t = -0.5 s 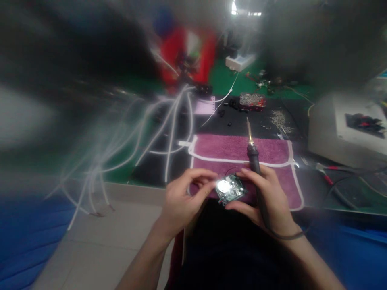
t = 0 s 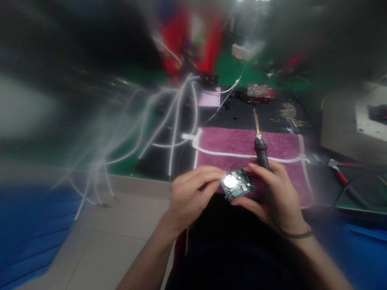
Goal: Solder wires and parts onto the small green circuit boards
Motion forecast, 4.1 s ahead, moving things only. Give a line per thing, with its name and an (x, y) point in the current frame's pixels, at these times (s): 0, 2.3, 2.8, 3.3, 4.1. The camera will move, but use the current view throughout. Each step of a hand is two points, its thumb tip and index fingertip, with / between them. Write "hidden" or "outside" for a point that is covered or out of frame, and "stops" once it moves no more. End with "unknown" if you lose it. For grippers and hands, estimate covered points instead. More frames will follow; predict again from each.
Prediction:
black-handled soldering iron: (262, 160) hidden hidden hidden (266, 169)
left hand: (220, 180)/(225, 179) (217, 195)/(225, 187) (217, 198)/(225, 189) (217, 197)/(226, 189) (226, 171)/(230, 163)

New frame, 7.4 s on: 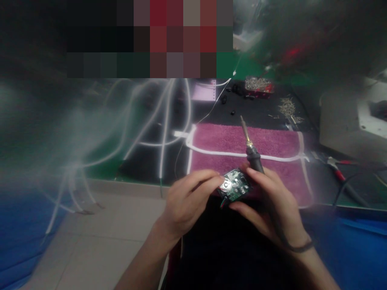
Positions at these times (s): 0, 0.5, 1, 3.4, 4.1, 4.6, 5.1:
black-handled soldering iron: (256, 165) (259, 168) (258, 168) hidden hidden (288, 178) (262, 172)
left hand: (209, 186)/(222, 181) (200, 194)/(209, 190) (214, 201)/(218, 197) (216, 201)/(221, 195) (215, 201)/(220, 195) (213, 204)/(216, 197) (218, 208)/(225, 200)

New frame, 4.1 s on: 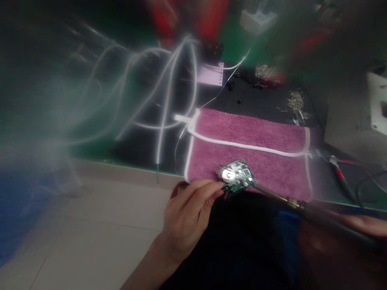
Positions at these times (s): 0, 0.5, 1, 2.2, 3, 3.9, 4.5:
black-handled soldering iron: hidden (299, 172) (268, 165) stops
left hand: (215, 191)/(221, 185) (212, 195)/(217, 188) (217, 198)/(227, 191) (219, 193)/(219, 183) (216, 189)/(224, 185) (221, 188)/(220, 185) (223, 184)/(223, 187)

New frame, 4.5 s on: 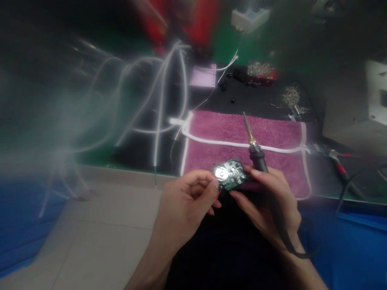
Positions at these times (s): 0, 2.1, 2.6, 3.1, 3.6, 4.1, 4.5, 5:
black-handled soldering iron: (260, 163) hidden hidden (285, 168) (254, 157) stops
left hand: (218, 183)/(218, 186) (218, 186)/(216, 187) (216, 186)/(215, 188) (215, 184)/(214, 185) (217, 199)/(222, 195) (225, 198)/(232, 194) (218, 192)/(223, 188) (217, 194)/(224, 189)

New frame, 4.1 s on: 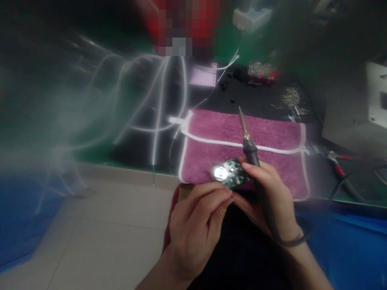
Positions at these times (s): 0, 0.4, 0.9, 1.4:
left hand: (223, 198)/(230, 194) (216, 192)/(221, 188) (215, 194)/(222, 189) (215, 195)/(225, 190)

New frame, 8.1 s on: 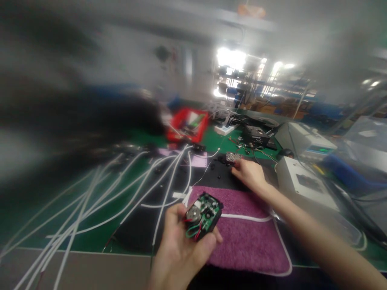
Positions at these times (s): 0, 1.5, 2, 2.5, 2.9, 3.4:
small green circuit board assembly: (203, 216) (224, 183) (224, 181) (225, 182) (224, 182) (219, 177)
left hand: (212, 231)/(189, 218) (231, 190)/(226, 170) (231, 189)/(227, 170) (231, 189)/(227, 170) (231, 188)/(227, 171) (225, 175)/(221, 168)
right hand: (233, 169)/(238, 166) (236, 185)/(231, 185) (236, 185)/(232, 182) (234, 188)/(232, 186) (237, 187)/(231, 184) (268, 161)/(268, 157)

